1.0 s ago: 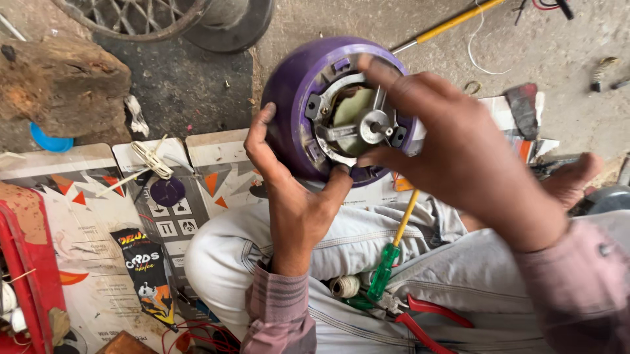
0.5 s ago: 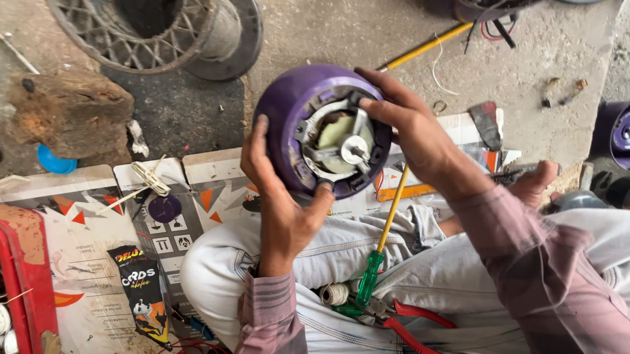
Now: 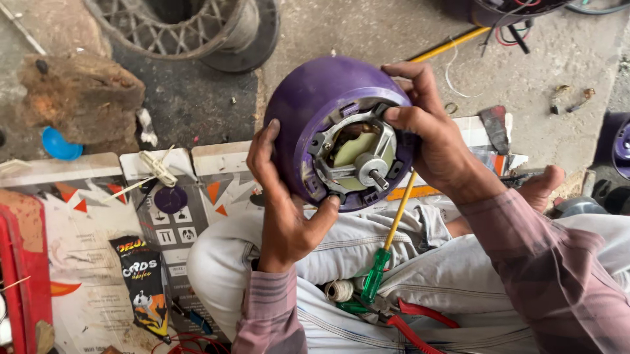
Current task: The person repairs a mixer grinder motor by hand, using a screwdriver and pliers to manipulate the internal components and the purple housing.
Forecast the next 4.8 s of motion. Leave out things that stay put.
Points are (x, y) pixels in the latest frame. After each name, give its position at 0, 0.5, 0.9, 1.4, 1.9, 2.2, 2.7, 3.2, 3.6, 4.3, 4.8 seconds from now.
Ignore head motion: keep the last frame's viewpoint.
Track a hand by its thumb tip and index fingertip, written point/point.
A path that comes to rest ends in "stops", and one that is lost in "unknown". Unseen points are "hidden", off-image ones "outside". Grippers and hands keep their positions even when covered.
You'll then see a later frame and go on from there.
purple mixer grinder housing with motor: (340, 133) (338, 139) (338, 140) (340, 140) (343, 137) (338, 142) (339, 155) (336, 156) (345, 147) (336, 176) (335, 177)
left hand: (334, 199)/(272, 125) (325, 192)/(267, 121) (316, 205)/(257, 123) (315, 207)/(259, 121) (323, 208)/(255, 122) (320, 202)/(255, 128) (329, 200)/(269, 129) (319, 196)/(271, 118) (319, 186)/(280, 116) (326, 190)/(280, 131) (328, 195)/(280, 130)
right hand: (391, 116)/(386, 71) (376, 111)/(382, 80) (391, 187)/(379, 66) (387, 186)/(381, 61) (408, 181)/(383, 56) (397, 174)/(377, 67) (381, 178)/(374, 91) (396, 188)/(384, 142) (390, 172)/(375, 146) (389, 193)/(405, 193) (388, 188)/(400, 184)

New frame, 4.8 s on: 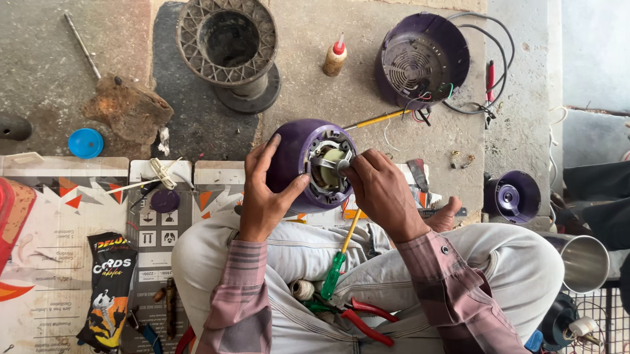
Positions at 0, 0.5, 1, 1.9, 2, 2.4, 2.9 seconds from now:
left hand: (306, 178)/(277, 135) (303, 169)/(279, 133) (291, 164)/(269, 133) (294, 157)/(274, 131) (292, 157)/(271, 131) (286, 155)/(270, 130) (279, 154)/(268, 131)
right hand: (345, 172)/(352, 171) (352, 172)/(346, 167) (479, 153)/(480, 146) (415, 197)/(389, 181) (398, 197)/(381, 184) (393, 197)/(380, 183) (389, 196)/(380, 183)

